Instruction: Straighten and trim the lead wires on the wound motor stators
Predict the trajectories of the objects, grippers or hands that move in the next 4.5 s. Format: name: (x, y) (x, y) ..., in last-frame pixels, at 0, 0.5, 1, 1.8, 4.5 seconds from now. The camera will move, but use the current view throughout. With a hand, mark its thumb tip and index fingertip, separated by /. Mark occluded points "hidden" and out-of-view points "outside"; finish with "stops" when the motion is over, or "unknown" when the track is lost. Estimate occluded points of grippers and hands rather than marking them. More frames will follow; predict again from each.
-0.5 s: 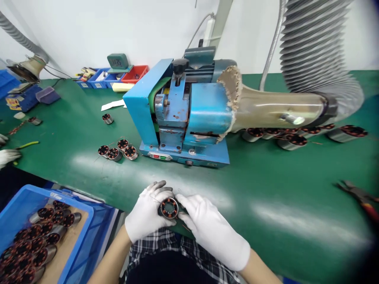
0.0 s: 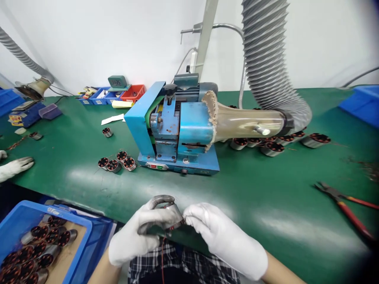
copper-wound motor stator: (171, 217) (173, 213) (173, 225) (168, 214) (200, 234)
red-handled cutting pliers: (342, 204) (342, 204) (342, 204) (342, 204) (225, 268)
left hand: (170, 237)/(178, 223) (169, 229)/(169, 218) (173, 231)/(176, 210) (174, 223)/(171, 207) (203, 238)/(203, 235)
right hand: (187, 217)/(187, 230) (188, 213)/(196, 227) (189, 216)/(198, 231) (182, 213)/(186, 222) (219, 281)/(210, 265)

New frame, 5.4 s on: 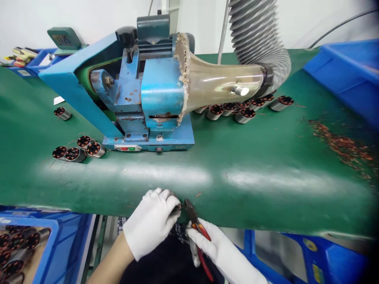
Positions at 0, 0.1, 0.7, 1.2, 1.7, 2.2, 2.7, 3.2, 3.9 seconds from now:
copper-wound motor stator: (176, 209) (174, 206) (154, 193) (165, 186) (155, 190) (146, 193) (137, 197) (169, 205) (242, 120)
red-handled cutting pliers: (197, 230) (196, 230) (304, 155) (230, 207) (192, 222) (189, 220) (174, 197) (363, 159) (294, 158)
left hand: (177, 210)/(178, 208) (175, 206)/(176, 203) (165, 266)/(167, 215) (165, 196)/(166, 196) (169, 197)/(171, 202) (169, 197)/(171, 201) (136, 200)/(138, 187) (164, 212)/(173, 193) (179, 202)/(158, 172)
right hand: (188, 227)/(189, 237) (188, 229)/(191, 240) (295, 145)/(289, 145) (221, 207)/(218, 207) (186, 228)/(185, 227) (182, 222)/(185, 232) (170, 191)/(162, 186) (335, 147)/(313, 148) (231, 177)/(229, 170)

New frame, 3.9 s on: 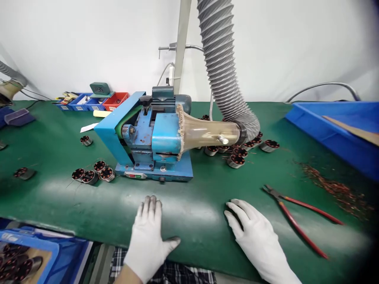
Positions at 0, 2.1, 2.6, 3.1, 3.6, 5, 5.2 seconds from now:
copper-wound motor stator: (107, 174) (116, 190) (139, 215) (139, 217) (138, 214) hidden (146, 211)
left hand: (179, 237)/(161, 202) (112, 194)/(115, 187) (124, 203)/(131, 205) (139, 231)/(133, 193) (144, 229)/(127, 191) (157, 239)/(155, 198) (143, 217)/(151, 198)
right hand: (229, 214)/(228, 207) (159, 223)/(155, 208) (132, 225)/(138, 190) (146, 218)/(144, 213) (163, 199)/(163, 195) unknown

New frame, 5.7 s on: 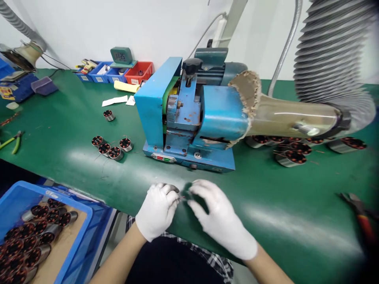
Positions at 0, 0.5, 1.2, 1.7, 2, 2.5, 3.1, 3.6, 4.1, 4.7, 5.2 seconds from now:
copper-wound motor stator: (174, 197) (166, 199) (169, 208) (172, 221) (171, 207) (170, 215) (168, 201) (169, 195) (174, 201) (174, 202) (175, 205)
left hand: (176, 200)/(179, 200) (170, 213)/(169, 188) (172, 229)/(183, 224) (172, 222)/(179, 212) (177, 228)/(185, 224) (172, 218)/(177, 207) (169, 207)/(172, 193) (172, 211)/(160, 182) (179, 209)/(174, 180) (180, 214)/(178, 187) (179, 218)/(178, 199)
right hand: (195, 195)/(191, 191) (186, 198)/(175, 194) (187, 204)/(196, 222) (186, 207)/(193, 220) (191, 204)/(195, 222) (189, 205)/(198, 225) (178, 195)/(178, 206) (187, 194)/(185, 187) (176, 200)/(180, 191) (179, 196)/(180, 202) (194, 183)/(195, 193)

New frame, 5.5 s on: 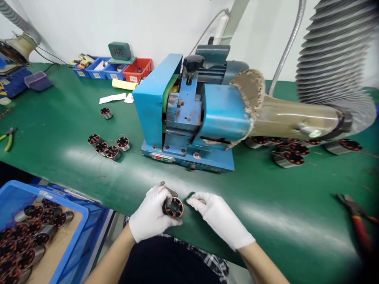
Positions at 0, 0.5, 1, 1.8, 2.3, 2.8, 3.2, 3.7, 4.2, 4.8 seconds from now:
copper-wound motor stator: (174, 207) (172, 208) (176, 211) (177, 217) (173, 211) (169, 205) (170, 204) (170, 207) stops
left hand: (178, 221)/(173, 206) (177, 225)/(178, 197) (175, 232)/(189, 224) (177, 232)/(188, 225) (170, 215)/(171, 200) (172, 217)/(174, 196) (175, 214)/(174, 194) (175, 221)/(177, 199) (172, 222)/(175, 196) (173, 222)/(175, 199)
right hand: (188, 199)/(192, 209) (185, 216)/(177, 203) (194, 214)/(197, 230) (196, 215)/(204, 231) (188, 211)/(192, 223) (209, 204)/(205, 210) (184, 209)/(178, 204) (190, 208)/(187, 217) (182, 212)/(175, 199) (189, 211)/(182, 214)

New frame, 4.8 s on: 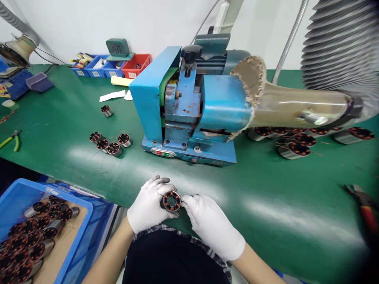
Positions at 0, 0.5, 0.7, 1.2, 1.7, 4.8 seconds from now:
copper-wound motor stator: (171, 201) (178, 207) (180, 212) (180, 215) (175, 200) (195, 215)
left hand: (175, 214)/(177, 193) (179, 224)/(191, 222) (173, 214)/(186, 200) (177, 220)/(188, 208) (171, 212)/(175, 202) (198, 216)/(197, 216)
right hand: (191, 204)/(184, 207) (193, 204)/(203, 219) (198, 202)/(208, 219) (196, 205)/(207, 222) (190, 199)/(195, 212) unknown

